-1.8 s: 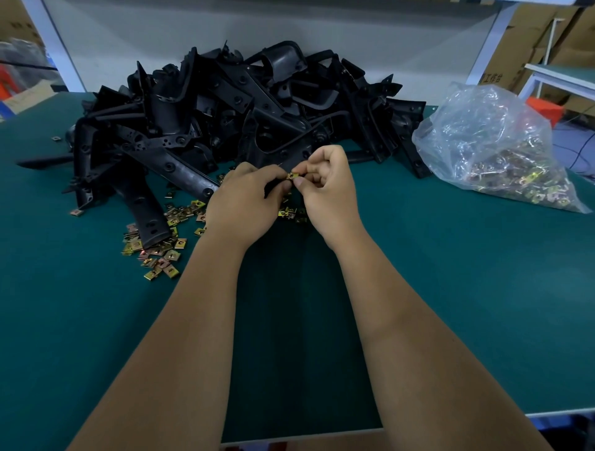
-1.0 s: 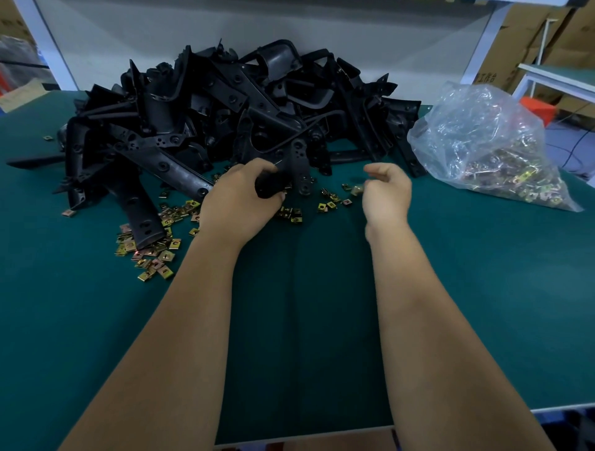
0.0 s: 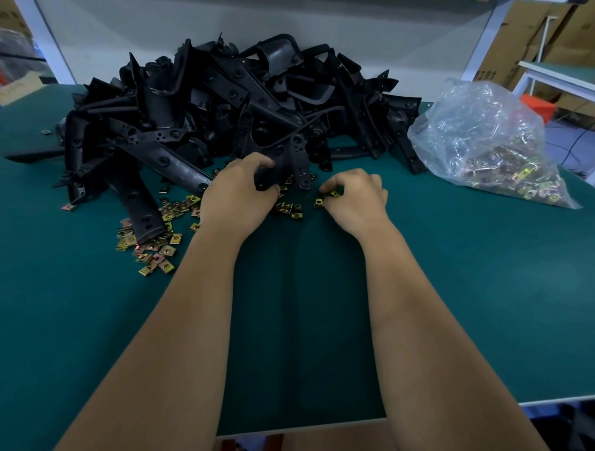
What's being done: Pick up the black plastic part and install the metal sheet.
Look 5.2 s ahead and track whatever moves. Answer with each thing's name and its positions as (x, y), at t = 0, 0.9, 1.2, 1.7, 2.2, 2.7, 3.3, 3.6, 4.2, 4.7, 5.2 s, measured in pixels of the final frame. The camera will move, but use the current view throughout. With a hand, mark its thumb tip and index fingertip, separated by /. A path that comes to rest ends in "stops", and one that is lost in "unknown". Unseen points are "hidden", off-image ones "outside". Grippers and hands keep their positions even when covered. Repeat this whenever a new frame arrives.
black angled plastic part: (284, 163) (286, 156) (289, 156) (296, 161) (295, 161) (297, 163) (295, 162) (263, 141) (264, 143) (274, 147) (275, 148)
small brass metal clip: (333, 193) (322, 147) (319, 152) (325, 155) (327, 155) (319, 156) (313, 156) (275, 118) (277, 118) (288, 128) (289, 128)
small brass metal clip: hidden hidden hidden hidden hidden hidden hidden hidden (297, 205) (323, 152) (324, 150)
left hand: (276, 182)/(272, 160) (276, 178)/(273, 154) (277, 180)/(275, 155) (281, 184)/(282, 160) (283, 183)/(279, 147) (284, 185)/(284, 156) (280, 179)/(280, 153) (261, 159)/(247, 139) (263, 160)/(253, 145) (270, 165)/(260, 148) (270, 165)/(261, 149)
right hand: (328, 196)/(317, 188) (327, 157)/(323, 146) (322, 160)/(322, 151) (328, 156)/(330, 147) (331, 156)/(336, 142) (323, 156)/(329, 143) (319, 155)/(323, 153) (334, 174)/(320, 158) (296, 206)/(296, 201) (329, 158)/(325, 147) (327, 162)/(328, 152)

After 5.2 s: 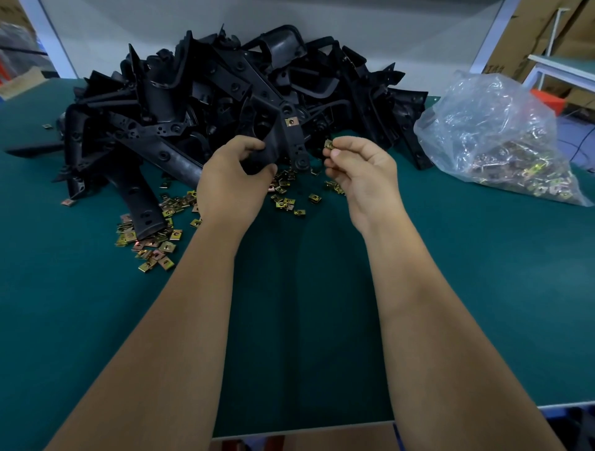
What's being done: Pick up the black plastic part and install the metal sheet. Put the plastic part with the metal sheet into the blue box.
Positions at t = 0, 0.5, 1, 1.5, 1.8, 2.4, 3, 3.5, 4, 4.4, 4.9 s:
black angled plastic part: (277, 142) (281, 145) (282, 146) (281, 144) (284, 141) (287, 142) (264, 116) (236, 137) (361, 149) outside outside
small brass metal clip: (292, 122) (295, 124) (298, 127) (296, 124) (299, 127) (304, 129) (287, 98) (223, 86) (369, 101) outside outside
small brass metal clip: (328, 144) (314, 150) (315, 152) (309, 151) (311, 156) (312, 159) (301, 132) (193, 102) (336, 122) outside hidden
left hand: (273, 160)/(264, 143) (275, 162)/(264, 143) (274, 165)/(265, 143) (274, 162)/(264, 143) (271, 163)/(262, 142) (273, 165)/(266, 143) (267, 142)/(251, 119) (237, 140)/(235, 139) (375, 161)/(373, 168) outside outside
right hand: (331, 157)/(332, 146) (317, 163)/(316, 150) (317, 161)/(317, 147) (311, 156)/(310, 147) (286, 157)/(309, 143) (295, 157)/(315, 135) (321, 134)/(327, 125) (295, 156)/(310, 137) (394, 169)/(400, 171) outside outside

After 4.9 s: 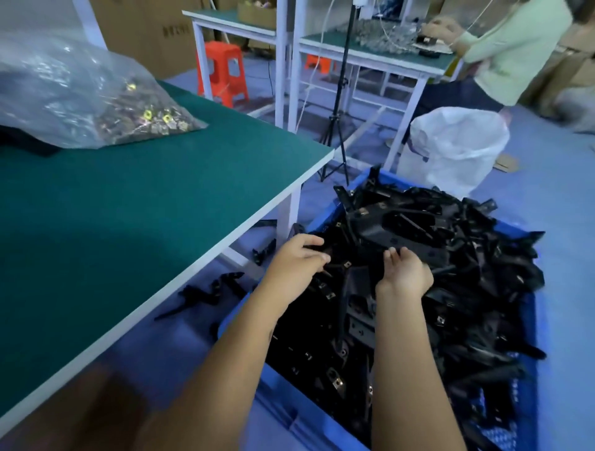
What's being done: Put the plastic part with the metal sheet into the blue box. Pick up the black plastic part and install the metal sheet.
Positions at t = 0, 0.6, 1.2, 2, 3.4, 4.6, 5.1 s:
left hand: (326, 254)/(328, 242) (179, 172)/(190, 161) outside outside outside outside outside
right hand: (404, 254)/(402, 249) (216, 171)/(216, 144) outside outside outside outside outside

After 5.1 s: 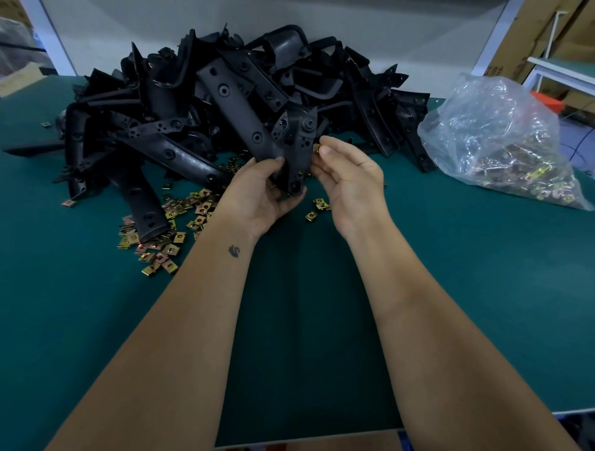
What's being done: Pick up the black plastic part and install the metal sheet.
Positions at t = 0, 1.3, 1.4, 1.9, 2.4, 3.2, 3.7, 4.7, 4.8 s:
black angled plastic part: (259, 138) (245, 134) (230, 132) (228, 137) (231, 140) (247, 139) (250, 139) (257, 139) (259, 141)
small brass metal clip: (316, 148) (295, 133) (278, 126) (276, 130) (275, 127) (292, 130) (296, 130) (303, 127) (303, 129)
small brass metal clip: hidden hidden hidden (293, 193) (308, 159) (303, 161) (303, 162) (310, 158) (310, 159)
left hand: (285, 162)/(286, 154) (271, 152)/(275, 142) (259, 149)/(261, 139) (257, 153)/(255, 146) (270, 148)/(266, 144) (288, 165)/(286, 145) (292, 165)/(289, 145) (300, 162)/(296, 139) (302, 163)/(296, 141)
right hand: (319, 154)/(318, 144) (325, 156)/(323, 144) (316, 164)/(311, 152) (292, 198)/(291, 189) (309, 168)/(310, 153) (308, 165)/(301, 157) (304, 165)/(301, 156) (309, 162)/(315, 136) (308, 163)/(313, 138)

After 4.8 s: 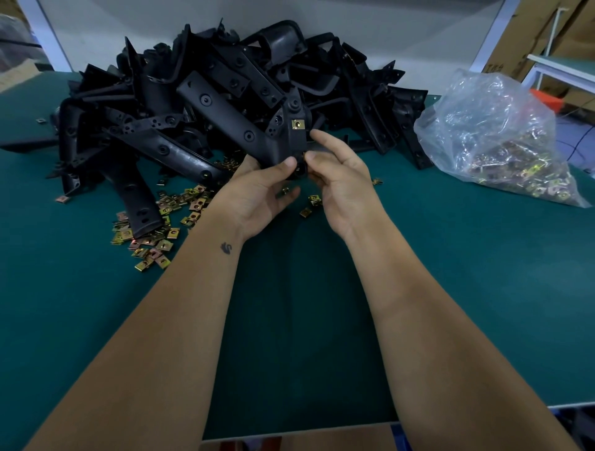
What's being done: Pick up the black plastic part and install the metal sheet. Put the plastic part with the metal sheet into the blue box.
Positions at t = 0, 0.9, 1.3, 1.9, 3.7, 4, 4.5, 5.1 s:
black angled plastic part: (253, 137) (248, 138) (254, 138) (262, 139) outside hidden hidden hidden
black angled plastic part: (326, 144) (326, 144) (326, 144) (326, 144) (326, 144) (326, 144) (326, 144) (284, 148)
small brass metal clip: (297, 125) (294, 125) (302, 125) (313, 130) hidden hidden hidden hidden
left hand: (296, 159)/(290, 137) (287, 170)/(283, 141) (293, 170)/(286, 138) (299, 173)/(299, 149) outside outside (308, 198)/(327, 194) (265, 177)/(282, 176)
right hand: (303, 160)/(307, 134) (286, 158)/(291, 166) (293, 151)/(295, 174) (304, 155)/(306, 176) outside outside (341, 184)/(341, 167) (302, 159)/(301, 132)

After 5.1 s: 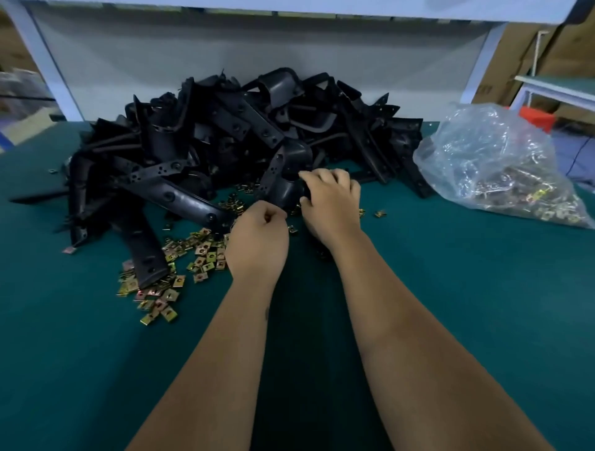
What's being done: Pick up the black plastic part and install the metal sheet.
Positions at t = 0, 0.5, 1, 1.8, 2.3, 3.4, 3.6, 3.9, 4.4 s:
black angled plastic part: (286, 186) (317, 180) (194, 167) (222, 174) (231, 176) (253, 175) (253, 175) (257, 174) (259, 174)
left hand: (269, 216)/(286, 215) (228, 179)/(267, 191) (238, 187)/(237, 183) (275, 192)/(265, 194) (275, 193)/(271, 192) (287, 190)/(288, 185) (286, 188)/(288, 186) (287, 190)/(291, 186) (292, 189)/(296, 186)
right hand: (305, 195)/(303, 169) (343, 199)/(319, 183) (306, 207)/(296, 202) (292, 226)/(291, 222) (302, 197)/(306, 181) (306, 188)/(313, 167) (309, 187)/(317, 167) stops

